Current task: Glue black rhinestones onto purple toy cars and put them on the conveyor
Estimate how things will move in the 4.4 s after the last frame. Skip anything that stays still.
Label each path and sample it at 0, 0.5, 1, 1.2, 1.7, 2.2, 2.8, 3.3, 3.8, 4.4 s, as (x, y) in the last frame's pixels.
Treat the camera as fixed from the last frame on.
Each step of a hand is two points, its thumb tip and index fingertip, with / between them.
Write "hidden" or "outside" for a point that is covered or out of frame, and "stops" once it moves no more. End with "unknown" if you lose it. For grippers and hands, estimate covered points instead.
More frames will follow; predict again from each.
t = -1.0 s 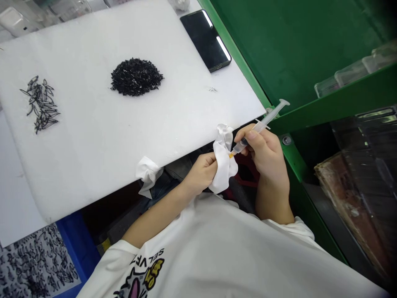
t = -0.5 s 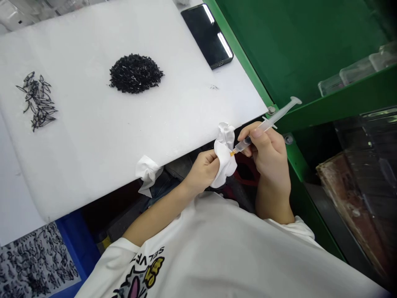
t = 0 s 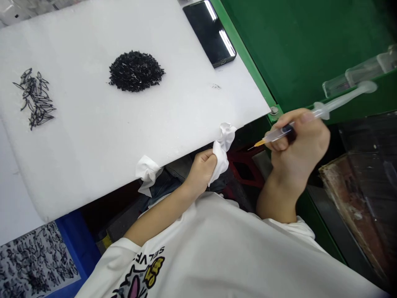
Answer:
clear syringe with orange tip: (313, 114) (294, 116) (282, 118) (272, 120) (287, 111) (286, 111) (274, 119) (287, 109) (262, 116) (295, 106)
crumpled white tissue: (221, 152) (233, 155) (230, 150) (227, 149) (230, 153) (232, 152) (227, 150) (227, 153) (228, 155) (231, 152)
left hand: (225, 152)/(218, 166) (239, 154)/(239, 163) (238, 152)/(233, 163) (233, 155)/(225, 164) (232, 153)/(230, 165) (235, 151)/(234, 162) (233, 156)/(231, 162) (229, 154)/(223, 162) (234, 141)/(230, 158) (224, 156)/(227, 166)
right hand: (287, 115)/(268, 132) (283, 115)/(263, 133) (267, 119)/(251, 136) (262, 118)/(248, 135) (287, 101)/(263, 126) (280, 105)/(258, 127) (265, 118)/(247, 129) (274, 104)/(259, 123) (253, 112)/(243, 131) (289, 99)/(265, 123)

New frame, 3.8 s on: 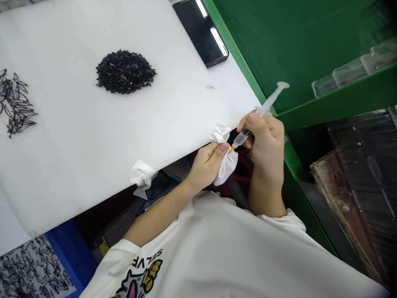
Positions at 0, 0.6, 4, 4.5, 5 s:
clear syringe with orange tip: (257, 117) (287, 109) outside stops
crumpled white tissue: (224, 156) (226, 154) (210, 146) stops
left hand: (231, 143)/(227, 160) (221, 157)/(224, 167) unknown
right hand: (248, 114)/(239, 133) (283, 101)/(260, 125) unknown

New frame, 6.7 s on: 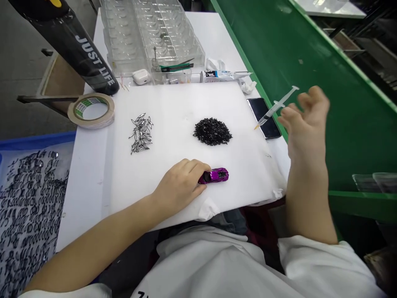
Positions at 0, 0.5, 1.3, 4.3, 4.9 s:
clear syringe with orange tip: (276, 108) (273, 128) (252, 159) (286, 129) (284, 129)
right hand: (285, 111)/(303, 90) (266, 126)/(271, 105) (268, 144)/(254, 166) (269, 126)/(260, 123) (231, 143)/(228, 143)

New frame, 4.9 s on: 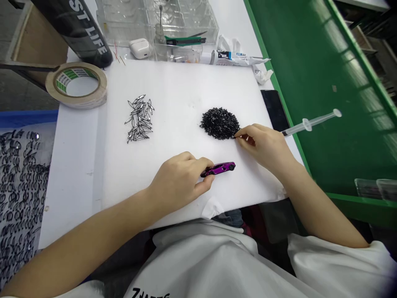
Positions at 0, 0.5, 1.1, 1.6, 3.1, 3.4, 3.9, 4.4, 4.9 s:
folded white tissue: (212, 209) (212, 209) (212, 209) (212, 209) (212, 209) (212, 209) (205, 214) (212, 223) (212, 233)
purple toy car: (218, 169) (219, 168) (218, 169) (219, 169) (219, 179) stops
small black rhinestone: (235, 137) (236, 139) (216, 173) hidden hidden hidden hidden hidden hidden
thin black-rimmed window piece: hidden hidden hidden hidden hidden (161, 132) (233, 240) (234, 243) (236, 247)
left hand: (210, 173)/(212, 165) (209, 173)/(211, 165) (211, 173)/(212, 165) (211, 173)/(211, 166) (173, 235)/(172, 222) (188, 221)/(183, 202) (198, 229)/(195, 224) (207, 243)/(194, 237) (207, 239)/(210, 244)
right hand: (240, 137)/(237, 137) (241, 140)/(238, 141) (220, 173)/(220, 173) (218, 173)/(217, 176) (141, 136)/(144, 137) (174, 131)/(167, 127) (236, 239)/(224, 220) (229, 239)/(223, 231) (243, 246)/(242, 244)

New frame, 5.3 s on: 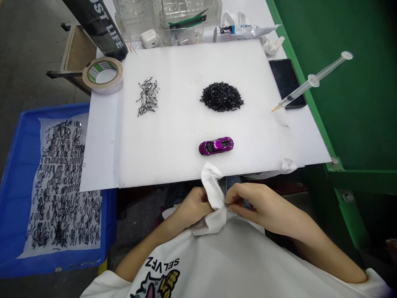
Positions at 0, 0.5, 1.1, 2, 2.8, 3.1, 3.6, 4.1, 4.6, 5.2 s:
folded white tissue: (212, 199) (213, 193) (214, 185) (213, 181) stops
thin black-rimmed window piece: (226, 205) (236, 194) (249, 180) hidden (221, 133) (214, 142) (215, 144) hidden hidden hidden
left hand: (228, 208)/(221, 204) (226, 201)/(220, 197) (227, 198)/(223, 200) (205, 150)/(207, 135) (211, 138)/(216, 134) (204, 146)/(208, 143) (204, 147)/(209, 145) (204, 148)/(208, 147) (205, 147)/(208, 146) (205, 152)/(209, 138)
right hand: (233, 204)/(233, 207) (229, 195)/(225, 195) (259, 179)/(253, 179) (227, 132)/(224, 135) (226, 133)/(222, 135) (231, 130)/(224, 130) (231, 130)/(223, 131) (232, 130)/(222, 131) (232, 131)/(223, 132) (230, 142)/(220, 139)

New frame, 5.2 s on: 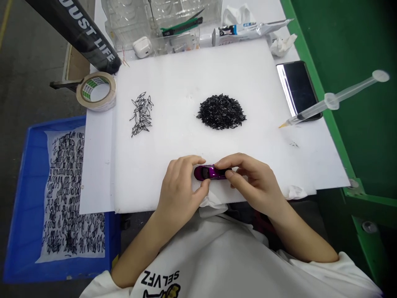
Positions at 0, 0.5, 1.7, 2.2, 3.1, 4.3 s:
right hand: (228, 172)/(218, 169) (221, 177)/(215, 164) (219, 178)/(213, 162) (221, 178)/(214, 163) (219, 178)/(216, 159) (216, 176)/(209, 151)

